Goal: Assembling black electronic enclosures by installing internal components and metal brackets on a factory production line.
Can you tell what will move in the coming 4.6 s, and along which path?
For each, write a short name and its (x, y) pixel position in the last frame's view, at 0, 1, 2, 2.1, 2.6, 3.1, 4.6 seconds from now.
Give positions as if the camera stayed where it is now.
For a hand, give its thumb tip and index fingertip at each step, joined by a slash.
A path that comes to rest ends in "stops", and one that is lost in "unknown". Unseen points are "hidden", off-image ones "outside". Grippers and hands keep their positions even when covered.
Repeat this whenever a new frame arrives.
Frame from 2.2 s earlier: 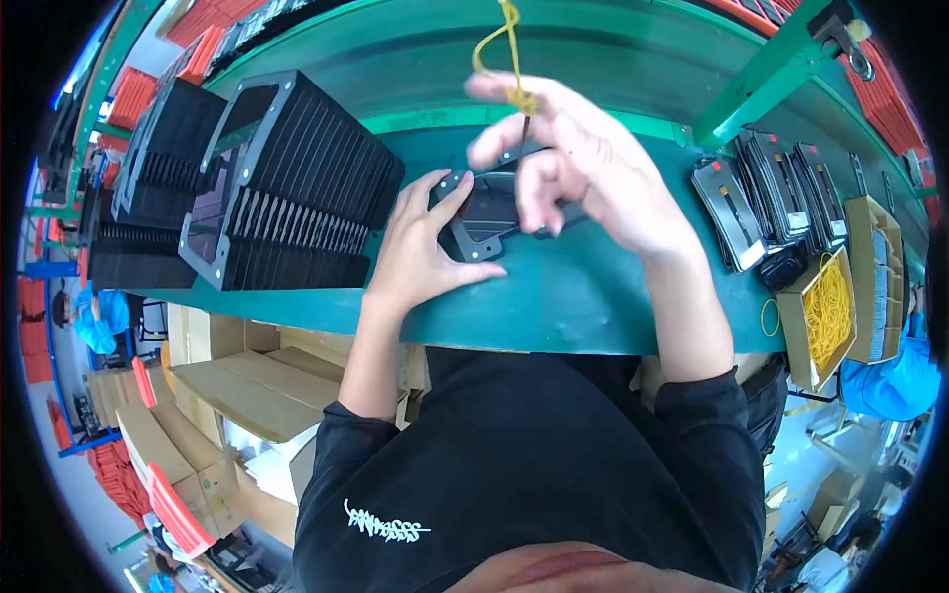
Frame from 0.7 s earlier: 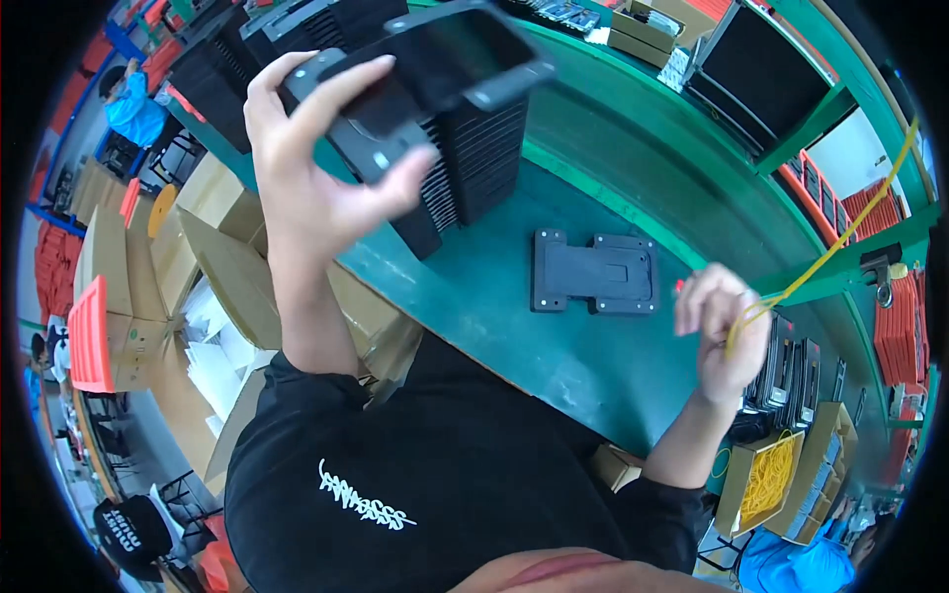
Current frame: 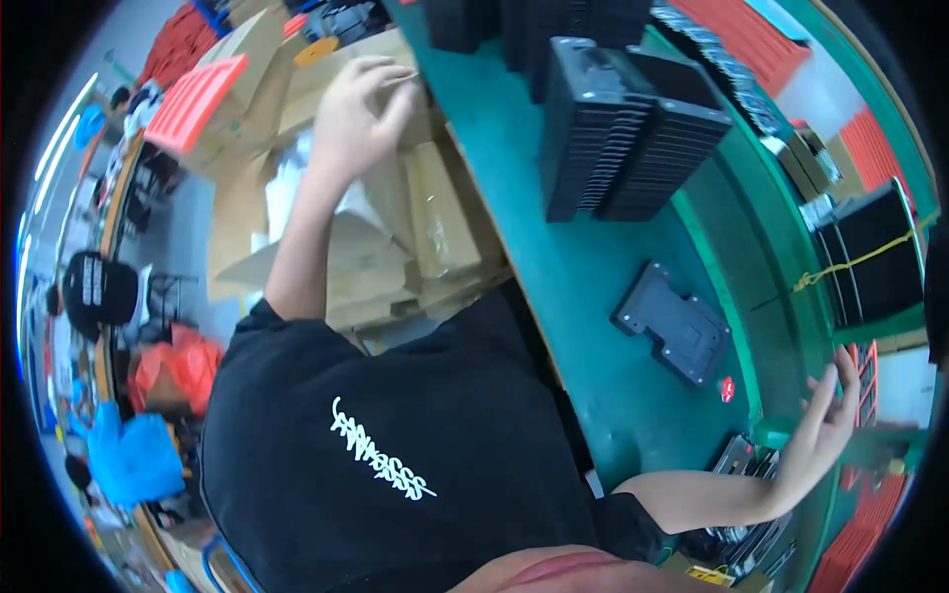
left hand: (412, 93)/(406, 68) (258, 190)/(260, 195) (309, 192)/(301, 199) (297, 199)/(290, 205) (303, 191)/(296, 197) (301, 206)/(295, 210) (281, 154)/(283, 159)
right hand: (839, 371)/(842, 350) (751, 350)/(751, 332) (740, 365)/(750, 350) (744, 367)/(754, 352) (741, 368)/(754, 349) (742, 371)/(752, 353) (565, 315)/(559, 267)

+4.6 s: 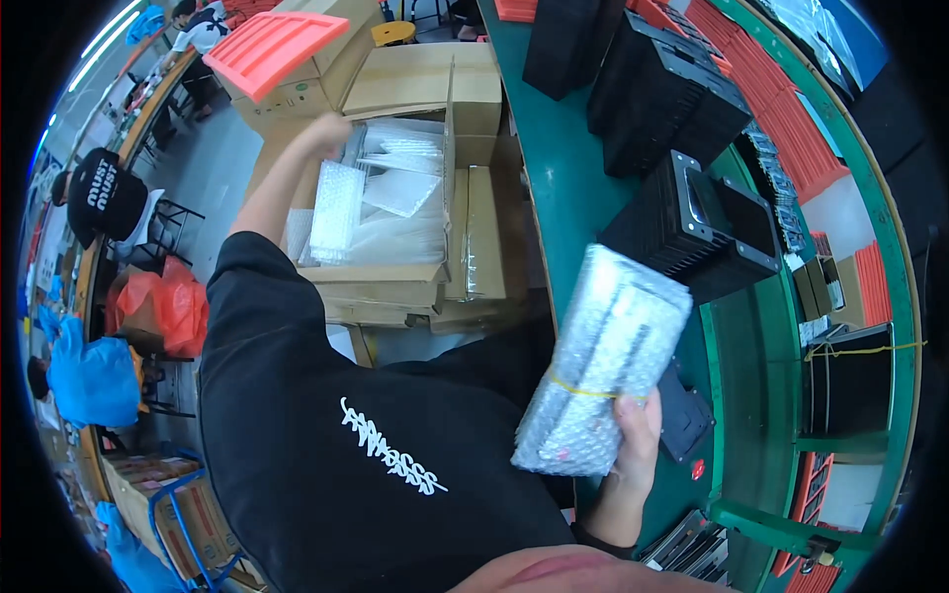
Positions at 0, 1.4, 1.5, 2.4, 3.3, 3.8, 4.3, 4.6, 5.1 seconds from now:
bundle of bubble-wrap sleeves: (601, 363) (573, 353) (568, 357) (778, 407) (795, 401) (697, 389) (679, 415) (678, 359) (674, 425)
bundle of bubble-wrap sleeves: hidden (305, 133) (292, 120) (725, 400) (737, 391) (663, 374) (643, 395) (663, 326) (641, 411)
left hand: (344, 130)/(344, 136) (312, 114)/(321, 124) (295, 105)/(305, 112) (715, 377)/(754, 357) (732, 358)/(780, 390) (674, 327)/(697, 342) (672, 346)/(685, 364) (683, 297)/(697, 315) (668, 371)/(679, 379)
right hand: (620, 399)/(616, 351) (577, 380)/(588, 334) (570, 390)/(589, 346) (760, 426)/(781, 400) (754, 433)/(759, 365) (656, 416)/(716, 398) (659, 443)/(667, 452) (604, 490)/(600, 513) (639, 445)/(650, 452)

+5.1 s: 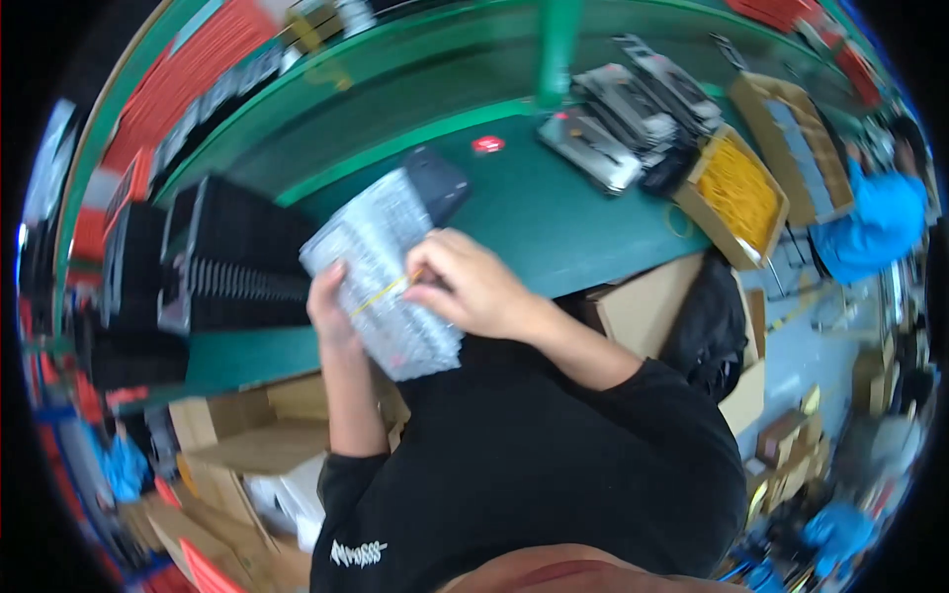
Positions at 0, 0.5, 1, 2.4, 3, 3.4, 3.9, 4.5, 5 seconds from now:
bundle of bubble-wrap sleeves: (394, 237) (408, 245) (314, 244) (436, 182) (408, 174) (390, 163) (383, 147) (368, 155) (394, 158)
bundle of bubble-wrap sleeves: (380, 289) (390, 303) (301, 288) (443, 215) (433, 224) (417, 224) (411, 201) (397, 213) (414, 222)
left hand: (334, 267)/(360, 228) (333, 273)/(362, 234) (258, 286)/(277, 238) (463, 248)/(363, 188) (433, 276)/(335, 187) (424, 296)/(310, 181) (439, 273)/(282, 147) (419, 282)/(277, 154) (463, 270)/(439, 220)
right hand: (409, 291)/(417, 273) (420, 316)/(434, 302) (709, 187)/(709, 189) (511, 207)/(480, 175) (465, 256)/(455, 158) (441, 264)/(452, 138) (426, 257)/(442, 141) (415, 267)/(445, 124) (483, 238)/(487, 185)

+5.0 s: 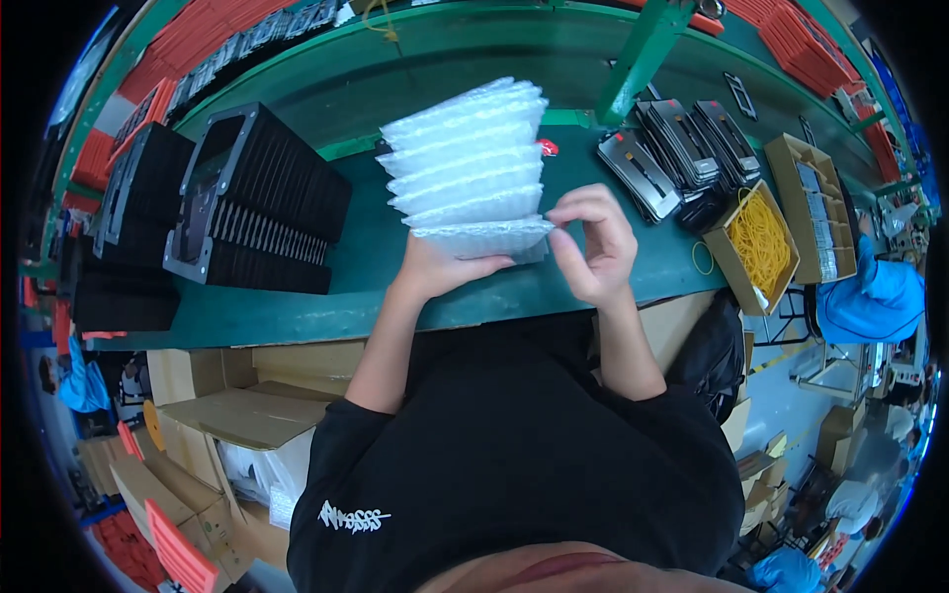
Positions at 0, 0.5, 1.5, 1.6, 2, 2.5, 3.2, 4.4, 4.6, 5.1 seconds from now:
bundle of bubble-wrap sleeves: (466, 141) (465, 137) (482, 156) (490, 149) (587, 89) (477, 292) (619, 256) (297, 305) (154, 487) (255, 494)
bundle of bubble-wrap sleeves: (472, 211) (471, 214) (491, 215) (500, 211) (603, 174) (492, 334) (614, 271) (316, 327) (165, 493) (262, 495)
stack of phone screens: hidden hidden hidden hidden hidden (462, 217) (549, 204) (647, 173) stops
left hand: (505, 268)/(488, 213) (509, 274)/(497, 214) (504, 282)/(484, 211) (503, 286)/(485, 212) (515, 268)/(486, 211) (496, 253)/(485, 218) (494, 187)/(523, 177) (345, 368)/(282, 325) (189, 496)/(167, 521) (271, 511)/(254, 512)
right hand: (550, 243)/(563, 193) (539, 248)/(517, 238) (479, 248)/(494, 156) (486, 252)/(498, 152) (662, 193)/(628, 120) (516, 311)/(500, 224) (647, 228)/(620, 214) (480, 277)/(471, 248) (478, 271)/(470, 260) (486, 268)/(481, 263)

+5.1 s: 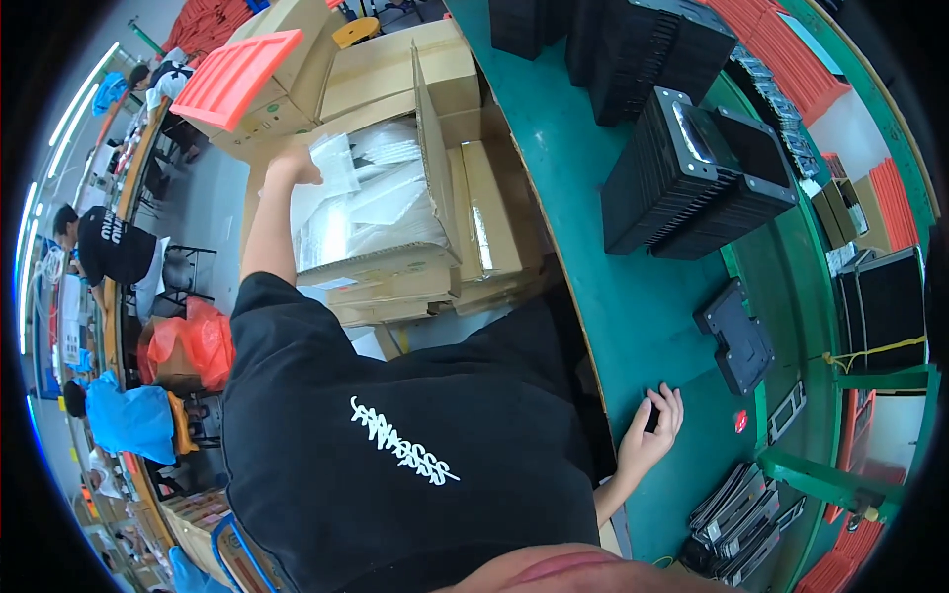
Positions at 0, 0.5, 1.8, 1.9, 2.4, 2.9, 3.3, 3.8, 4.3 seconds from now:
black notched assembly fixture: (735, 337) (735, 337) (735, 337) (735, 337) (736, 345) (732, 339) (729, 341) (706, 348) (701, 365)
bundle of bubble-wrap sleeves: (329, 163) (359, 116) hidden hidden hidden hidden hidden hidden hidden
bundle of bubble-wrap sleeves: (329, 172) (360, 131) hidden hidden hidden hidden hidden hidden hidden
silver metal bracket frame: (786, 411) (786, 411) (786, 411) (786, 411) (778, 386) (734, 337) (729, 340) (708, 348) (704, 366)
left hand: (315, 185)/(306, 162) (355, 124)/(328, 119) (543, 297)/(553, 294) (619, 333)/(653, 303) (699, 346)/(746, 277) (697, 346)/(748, 275) (699, 348)/(747, 283) (668, 344)/(703, 323) (634, 264)/(662, 290)
right hand: (649, 403)/(651, 396) (650, 405)/(651, 399) (725, 423)/(725, 418) (766, 416)/(766, 411) (785, 380)/(787, 381) (739, 347)/(742, 359) (741, 360)/(779, 364) (710, 364)/(746, 380) (700, 503)/(720, 509)

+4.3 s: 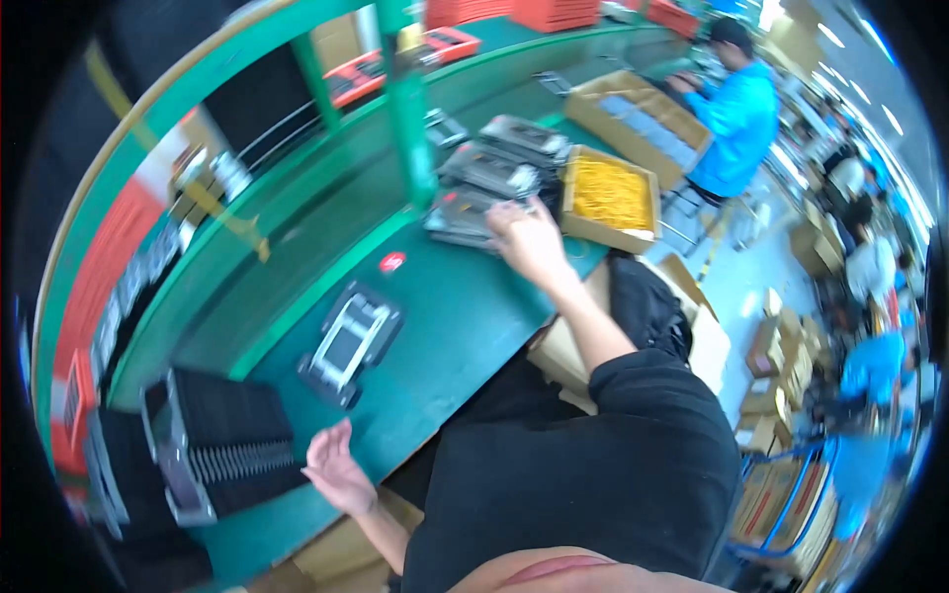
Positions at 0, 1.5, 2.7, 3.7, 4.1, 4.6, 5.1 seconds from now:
black phone screen with silver back: (474, 212) (378, 390) (310, 357) (353, 313) (356, 323) stops
left hand: (305, 472)/(312, 429) (433, 406)/(380, 362) (314, 396)/(323, 361) (358, 344)/(315, 317) (364, 355)/(320, 326) stops
right hand: (494, 245)/(492, 217) (396, 373)/(377, 354) (366, 274)/(357, 283) (364, 276)/(357, 277) (375, 311)/(361, 283) stops

